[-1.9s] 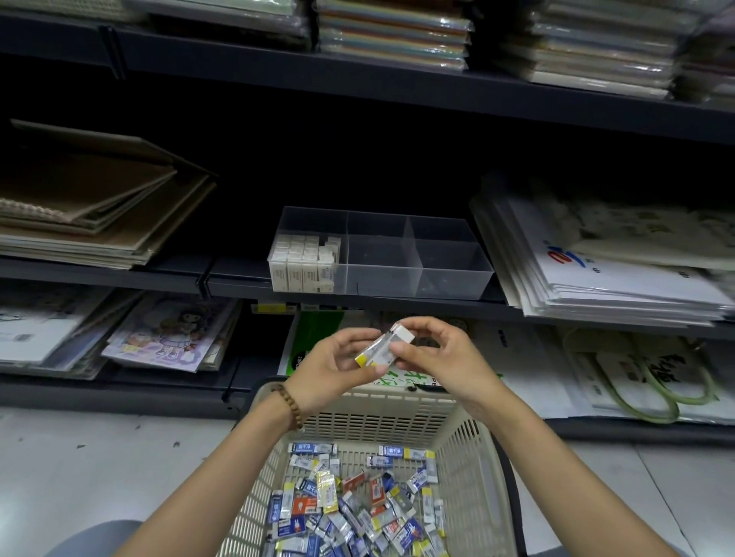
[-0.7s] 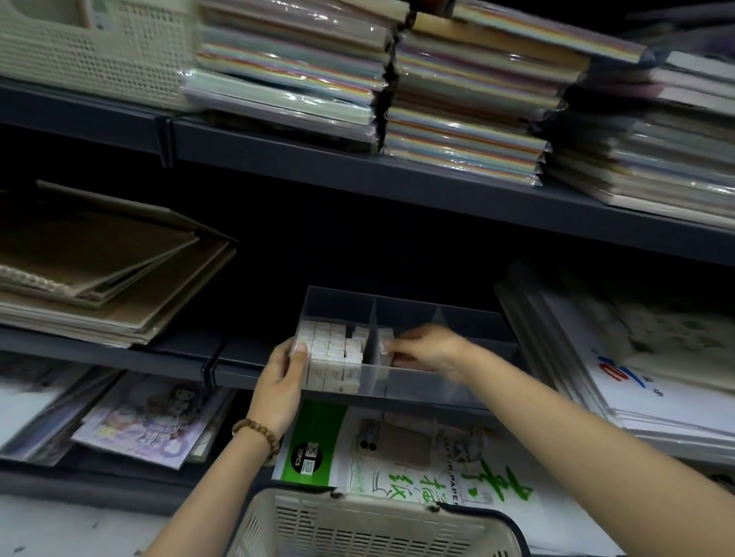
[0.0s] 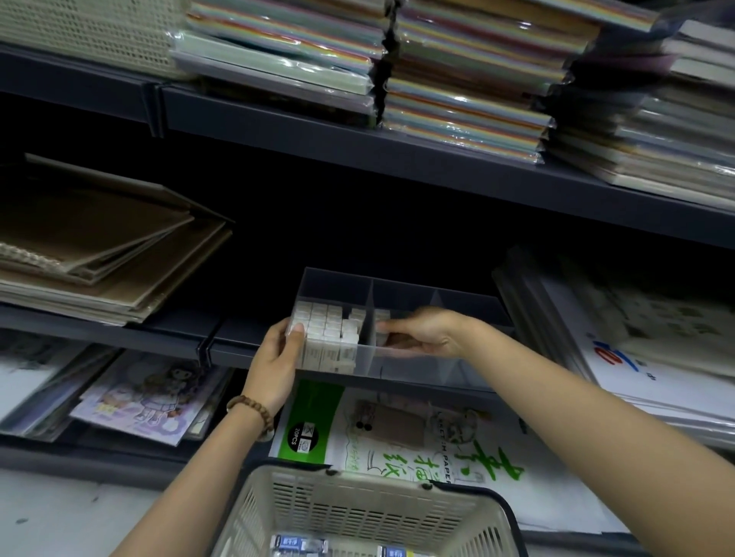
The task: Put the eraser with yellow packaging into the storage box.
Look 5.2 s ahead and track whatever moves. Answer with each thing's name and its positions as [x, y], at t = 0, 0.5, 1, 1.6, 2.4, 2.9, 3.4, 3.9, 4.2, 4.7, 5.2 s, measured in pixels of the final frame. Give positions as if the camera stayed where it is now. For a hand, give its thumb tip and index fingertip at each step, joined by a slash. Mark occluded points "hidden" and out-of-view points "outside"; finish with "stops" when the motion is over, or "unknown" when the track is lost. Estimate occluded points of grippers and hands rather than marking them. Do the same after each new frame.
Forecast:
second bunch of white erasers with yellow packaging: hidden hidden hidden outside outside outside outside outside [352, 503] [418, 459] [418, 439]
left hand: [300, 323]/[295, 311] [326, 496]/[306, 457] outside outside outside outside outside outside [371, 494]/[365, 505] [418, 429]/[434, 457] [434, 456]/[439, 427]
right hand: [375, 325]/[379, 331] [416, 500]/[411, 485] outside outside outside outside outside outside [406, 543]/[405, 539] [452, 461]/[436, 447] [448, 433]/[445, 411]

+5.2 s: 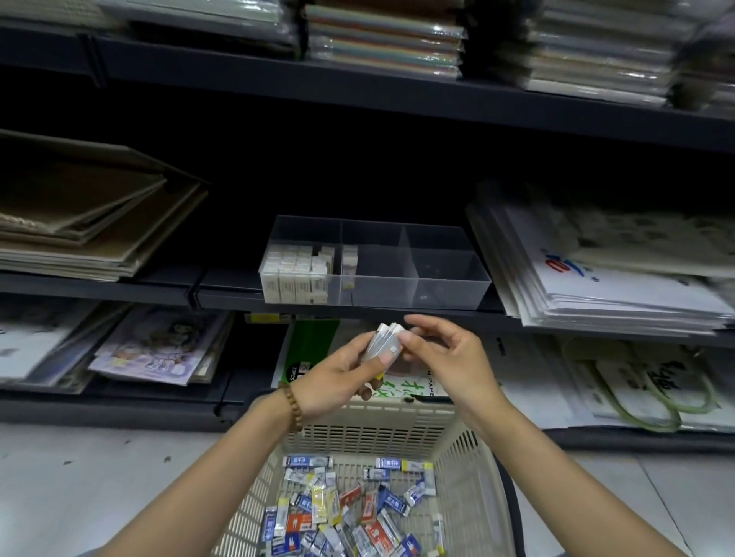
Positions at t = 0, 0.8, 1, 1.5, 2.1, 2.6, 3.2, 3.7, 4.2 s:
second bunch of white erasers with yellow packaging: [382, 348] [368, 243] [359, 254] [349, 270] [350, 284] stops
third bunch of white erasers with yellow packaging: hidden hidden hidden hidden hidden hidden outside [413, 536] [399, 418]
left hand: [390, 355]/[398, 335] [295, 252]/[276, 223] [274, 260]/[255, 241] [280, 269]/[263, 254] [281, 294]/[266, 270] [340, 495]/[327, 478] [344, 541]/outside [358, 507]/[357, 528] [388, 408]/[393, 415]
right hand: [400, 334]/[400, 319] [377, 235]/[371, 235] [365, 246]/[366, 236] [346, 262]/[357, 254] [365, 260]/[364, 251] [405, 497]/[407, 498] outside/[419, 555] [399, 547]/[402, 538] [397, 394]/[381, 398]

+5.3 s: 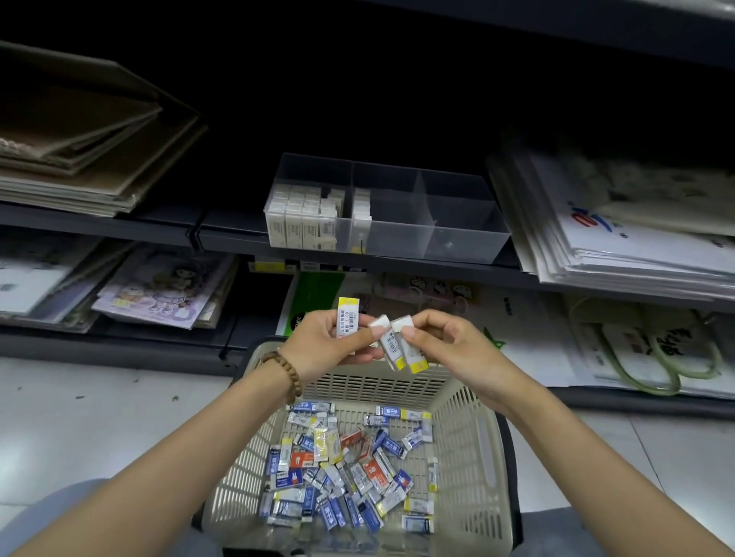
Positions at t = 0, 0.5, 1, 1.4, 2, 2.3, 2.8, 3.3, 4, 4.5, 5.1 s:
third bunch of white erasers with yellow packaging: [390, 340] [396, 335] [403, 330] [397, 325] [395, 266] [404, 183] [381, 208] stops
left hand: [381, 327]/[383, 325] [366, 309]/[382, 319] [361, 309]/[365, 313] [374, 322]/[384, 311] [391, 271]/[384, 241] [297, 180]/[288, 157] [289, 212]/[271, 194] [292, 219]/[271, 197] [346, 450]/[332, 441] [388, 494]/[383, 489] [382, 502]/[380, 499]
right hand: [400, 329]/[394, 334] [397, 334]/[409, 335] [409, 319]/[401, 310] [407, 313]/[406, 303] [404, 255]/[389, 253] [408, 175]/[411, 164] [370, 211]/[388, 206] [373, 203]/[384, 206] [418, 469]/[422, 469] [401, 511]/[412, 500] [404, 527]/[408, 509]

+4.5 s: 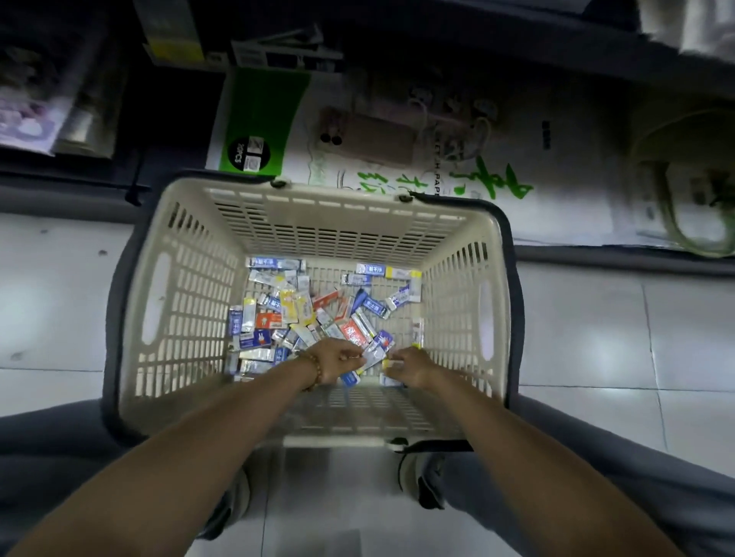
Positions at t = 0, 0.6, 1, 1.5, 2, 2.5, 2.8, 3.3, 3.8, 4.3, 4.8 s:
fourth bunch of white erasers with yellow packaging: [370, 358] [366, 356] [320, 319] [326, 318] [324, 338] [314, 239] [270, 67] [305, 15] [325, 46] [343, 91] outside
left hand: [365, 360]/[360, 351] [359, 362]/[356, 360] [322, 329]/[316, 331] [343, 312]/[338, 330] [341, 334]/[315, 330] [332, 230]/[327, 236] [299, 64]/[292, 46] [342, 9]/[340, 2] outside/[280, 25] [373, 158]/[400, 87] [340, 82]/outside
right hand: [379, 370]/[392, 357] [382, 383]/[387, 363] [376, 360]/[373, 357] [337, 334]/[333, 351] [372, 386]/[374, 378] [382, 271]/[380, 258] [438, 98]/[428, 86] [404, 8]/[387, 22] outside [368, 52]/[358, 8] outside

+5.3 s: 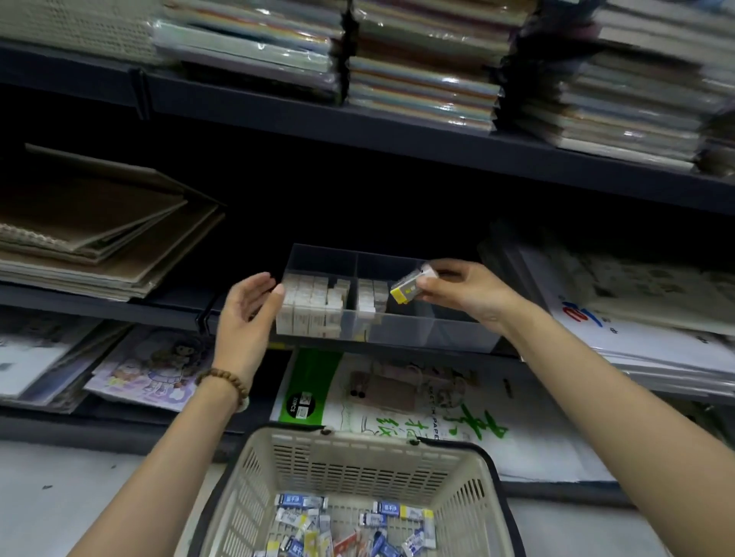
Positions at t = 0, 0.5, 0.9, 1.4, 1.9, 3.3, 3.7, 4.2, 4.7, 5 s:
fourth bunch of white erasers with yellow packaging: [412, 284] [390, 301] [380, 321] stops
fifth bunch of white erasers with yellow packaging: outside outside outside outside outside [341, 548] [343, 547] [341, 545] [358, 505] [371, 447]
left hand: [281, 290]/[274, 273] [298, 308]/[279, 289] [303, 313]/[282, 290] [311, 353]/[281, 318] [416, 538]/[407, 521] [344, 533]/[348, 541] [341, 528]/[350, 544] [347, 531]/[339, 533] [370, 510]/[357, 498] [382, 438]/[377, 435]
right hand: [420, 284]/[421, 270] [389, 297]/[396, 279] [385, 296]/[391, 301] [426, 302]/[417, 299] [491, 504]/[500, 465] [410, 542]/[418, 526] [393, 530]/[400, 526] outside [395, 532]/[399, 516] [428, 438]/[425, 436]

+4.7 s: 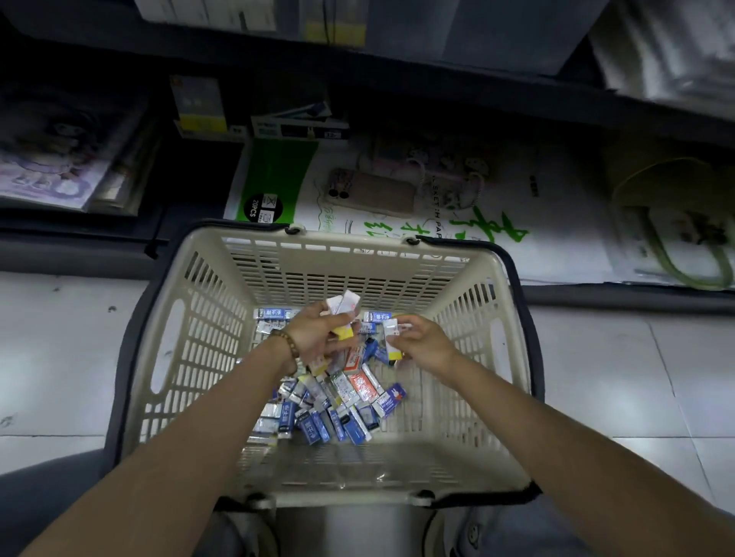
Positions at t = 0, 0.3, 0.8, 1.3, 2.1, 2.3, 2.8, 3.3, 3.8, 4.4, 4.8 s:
fifth bunch of white erasers with yellow packaging: [342, 315] [346, 230] [403, 107] [394, 24] outside outside outside outside outside outside outside
left hand: [356, 318]/[342, 309] [362, 217]/[356, 221] [392, 64]/[431, 120] [409, 88]/[410, 53] outside outside outside outside outside outside outside
right hand: [386, 338]/[391, 324] [435, 211]/[431, 211] [434, 67]/[419, 67] [432, 17]/[407, 16] outside outside outside outside outside outside outside

